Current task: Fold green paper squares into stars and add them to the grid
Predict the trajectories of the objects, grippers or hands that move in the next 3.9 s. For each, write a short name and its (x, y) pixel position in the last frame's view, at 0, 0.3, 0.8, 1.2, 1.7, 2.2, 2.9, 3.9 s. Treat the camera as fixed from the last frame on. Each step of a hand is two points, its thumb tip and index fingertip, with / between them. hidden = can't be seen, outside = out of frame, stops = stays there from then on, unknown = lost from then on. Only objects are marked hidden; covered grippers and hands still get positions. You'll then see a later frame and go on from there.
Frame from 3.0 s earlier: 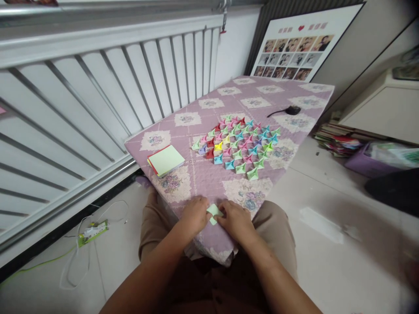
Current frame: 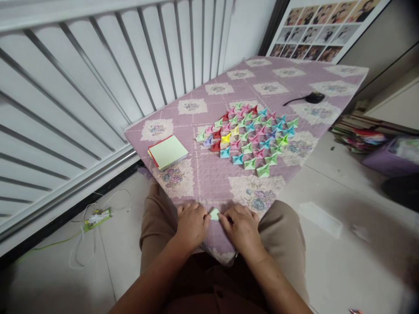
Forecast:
left hand: (208, 215)/(205, 219) (208, 214)/(205, 218) (208, 215)/(205, 216) (207, 214)/(207, 216) (210, 217)/(218, 214) stops
right hand: (221, 214)/(226, 220) (220, 213)/(226, 220) (220, 213)/(226, 220) (220, 213)/(227, 220) (221, 213)/(227, 219) (226, 215)/(226, 216) (225, 215)/(228, 216) (216, 232)/(214, 219)

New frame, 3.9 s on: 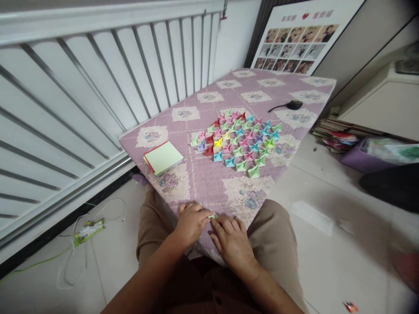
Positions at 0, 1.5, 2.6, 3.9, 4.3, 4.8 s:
small folded light green paper: (212, 217) (211, 218) (210, 215) (208, 211) (209, 212) (211, 207)
left hand: (208, 217)/(214, 214) (203, 220)/(212, 219) (206, 216)/(212, 212) (206, 213)/(212, 211) (205, 213)/(212, 209) (209, 210)/(208, 199)
right hand: (213, 232)/(211, 220) (216, 221)/(212, 219) (213, 218)/(213, 218) (214, 215)/(212, 218) (215, 213)/(211, 213) (217, 210)/(214, 211)

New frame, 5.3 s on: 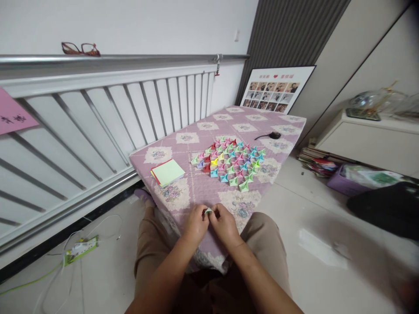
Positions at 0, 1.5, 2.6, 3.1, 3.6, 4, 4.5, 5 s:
small folded light green paper: (209, 210) (201, 209) (205, 215) (202, 213) (203, 216) (203, 217) (206, 220) (214, 216)
left hand: (205, 214)/(208, 210) (201, 209)/(203, 205) (205, 218)/(202, 226) (200, 216)/(198, 224) (203, 217)/(203, 216) (201, 217)/(201, 219) (204, 216)/(204, 215) (210, 214)/(213, 212)
right hand: (212, 212)/(212, 214) (210, 216)/(203, 209) (208, 211)/(209, 218) (206, 213)/(206, 216) (208, 216)/(211, 224) (207, 218)/(210, 226) (213, 219)/(212, 221) (219, 219)/(214, 215)

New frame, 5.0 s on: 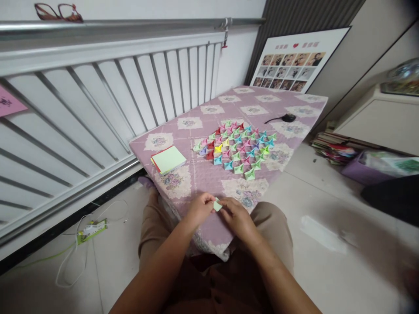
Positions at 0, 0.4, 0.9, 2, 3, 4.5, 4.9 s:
left hand: (212, 203)/(216, 201) (209, 208)/(215, 205) (209, 210)/(214, 206) (211, 210)/(212, 211) (210, 207)/(209, 210) (210, 204)/(207, 207) (210, 204)/(206, 207)
right hand: (222, 208)/(216, 204) (221, 210)/(217, 207) (219, 211)/(215, 205) (216, 211)/(213, 208) (216, 206)/(220, 208) stops

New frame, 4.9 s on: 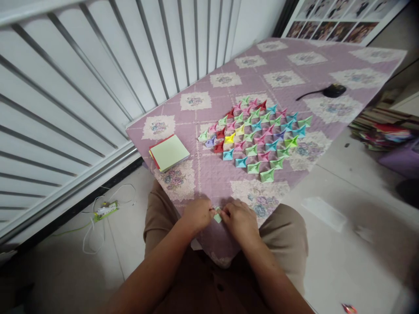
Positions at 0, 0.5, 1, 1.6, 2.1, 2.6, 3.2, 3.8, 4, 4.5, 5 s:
right hand: (221, 211)/(226, 214) (221, 211)/(227, 213) (225, 211)/(229, 213) (219, 217)/(216, 214) (220, 213)/(219, 213) (220, 221)/(218, 213) (220, 215)/(218, 212) (224, 213)/(220, 213) (224, 211)/(221, 212) stops

